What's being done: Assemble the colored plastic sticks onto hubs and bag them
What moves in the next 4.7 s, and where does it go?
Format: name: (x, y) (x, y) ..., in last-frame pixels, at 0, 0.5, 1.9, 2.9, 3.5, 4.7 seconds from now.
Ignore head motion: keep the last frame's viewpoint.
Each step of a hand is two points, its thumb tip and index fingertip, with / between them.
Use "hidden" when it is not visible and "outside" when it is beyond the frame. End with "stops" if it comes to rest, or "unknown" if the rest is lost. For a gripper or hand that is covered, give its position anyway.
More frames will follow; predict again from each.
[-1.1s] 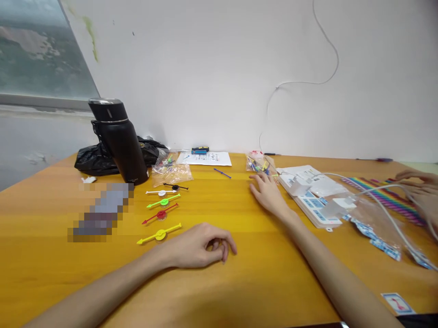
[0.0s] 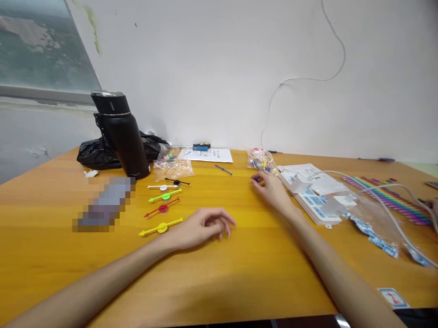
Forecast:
blue round hub: (261, 180) (215, 196) (220, 199) stops
blue arrow stick: (224, 169) (224, 169) (224, 169) (221, 187) (221, 192) (217, 200)
left hand: (222, 227)/(233, 225) (216, 197)/(217, 196) (217, 198)/(219, 198) (216, 197)/(218, 194) (216, 199)/(216, 192) (219, 203)/(219, 199)
right hand: (254, 181)/(251, 180) (220, 199)/(217, 198) (227, 181)/(225, 173) (223, 191)/(224, 193) (224, 193)/(226, 198) (216, 205)/(217, 206)

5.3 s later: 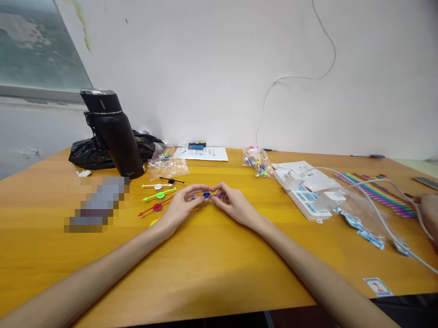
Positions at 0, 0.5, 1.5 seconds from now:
blue round hub: (207, 194) (219, 175) (206, 189)
blue arrow stick: (207, 194) (219, 174) (205, 188)
left hand: (210, 197)/(210, 189) (207, 194)/(207, 187) (214, 227)/(223, 234)
right hand: (213, 199)/(212, 195) (229, 178)/(228, 188) (214, 194)/(210, 201)

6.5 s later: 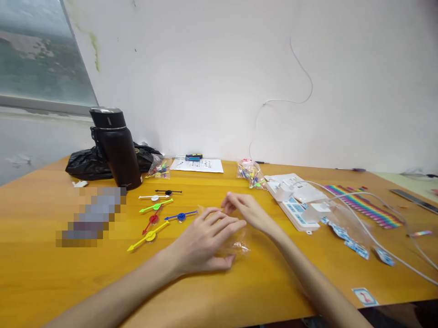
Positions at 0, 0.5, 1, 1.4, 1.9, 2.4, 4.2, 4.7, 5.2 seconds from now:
blue round hub: (181, 217) (181, 217) (190, 207) (243, 173) (217, 200) (228, 191) hidden hidden hidden
blue arrow stick: (181, 216) (181, 216) (190, 206) (243, 173) (217, 200) (228, 192) (213, 224) (202, 214) hidden
yellow arrow spinner: (151, 236) (151, 236) (151, 236) (151, 236) (151, 236) (151, 236) (157, 224) (231, 180) (206, 204)
small clear plastic bag: (229, 237) (228, 234) (226, 236) (214, 212) (211, 211) (207, 208) (215, 231) (208, 207) (206, 208)
left hand: (233, 255)/(248, 226) (230, 246)/(241, 217) (227, 248)/(241, 215) (217, 223)/(218, 193) (215, 216)/(212, 191) (214, 214)/(212, 190) (218, 236)/(218, 220) (213, 215)/(210, 191) (212, 213)/(209, 190)

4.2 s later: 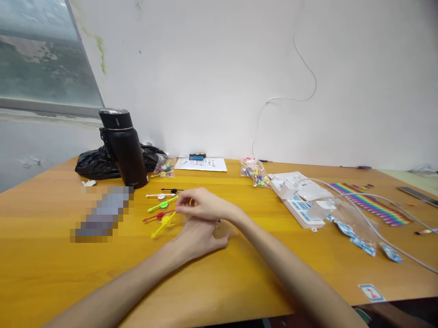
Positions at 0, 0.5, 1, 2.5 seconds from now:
blue arrow stick: (219, 220) (209, 211) hidden hidden
yellow arrow spinner: (166, 220) (237, 178) (213, 202) hidden
small clear plastic bag: (220, 228) (213, 205) (212, 205) hidden
left hand: (223, 233)/(224, 217) (219, 212)/(216, 189) (218, 211)/(214, 188) unknown
right hand: (180, 208)/(181, 210) (253, 179)/(251, 183) (224, 195)/(222, 197) (178, 201)/(178, 202)

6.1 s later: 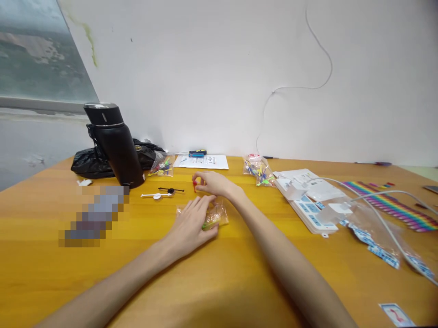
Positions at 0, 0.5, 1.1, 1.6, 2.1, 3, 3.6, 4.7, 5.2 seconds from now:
yellow arrow spinner: (215, 218) (214, 219) hidden hidden hidden hidden hidden (207, 209) (203, 203)
red arrow spinner: (198, 182) (196, 183) (218, 161) (209, 193) (209, 188) (197, 196) (190, 206) (204, 200) (199, 201)
green arrow spinner: (207, 225) (205, 224) (198, 212) (197, 212) (196, 212) hidden hidden (214, 207) (210, 200)
small clear plastic bag: (211, 215) (210, 213) (206, 200) (205, 201) (206, 200) (204, 201) (203, 200) (212, 197) (212, 189)
left hand: (215, 224)/(218, 202) (215, 222)/(218, 200) (210, 204)/(204, 182) (211, 205)/(204, 181) (210, 205)/(204, 182) (207, 207)/(203, 187) (209, 200)/(200, 182) (216, 214)/(209, 192) (210, 207)/(198, 187)
right hand: (198, 188)/(194, 182) (208, 186)/(202, 186) (231, 147)/(228, 148) (213, 181)/(208, 183) (220, 175)/(213, 177) (207, 183)/(202, 183) (201, 190)/(197, 193) (205, 166)/(202, 172) (156, 198)/(151, 195)

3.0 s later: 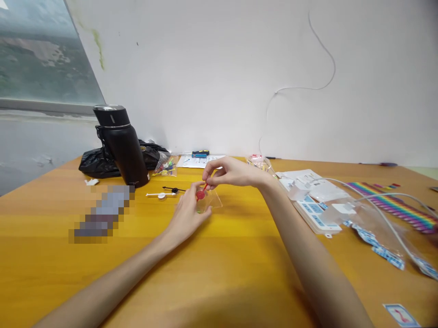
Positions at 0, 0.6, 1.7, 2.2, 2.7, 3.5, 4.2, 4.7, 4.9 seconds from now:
red arrow spinner: (201, 195) (195, 204) (207, 199) (202, 200) (201, 199) (200, 197) (202, 199) (199, 202) (198, 202)
white arrow spinner: (162, 195) (162, 195) (162, 195) (162, 195) (152, 185) (209, 181) (220, 169) (211, 192) (208, 194)
small clear plastic bag: (207, 200) (207, 199) (215, 196) (215, 189) (209, 190) (214, 192) (215, 190) (213, 195) (212, 197)
left hand: (210, 206)/(207, 187) (213, 200)/(204, 181) (220, 213)/(212, 192) (213, 206)/(202, 187) (211, 203)/(203, 188) (215, 206)/(205, 190) stops
right hand: (211, 183)/(206, 182) (205, 189)/(201, 192) (210, 165)/(206, 172) (161, 197)/(156, 194) (157, 177)/(154, 181) (214, 171)/(211, 171) (227, 159)/(225, 160) (217, 183)/(215, 183) (214, 186)/(211, 188)

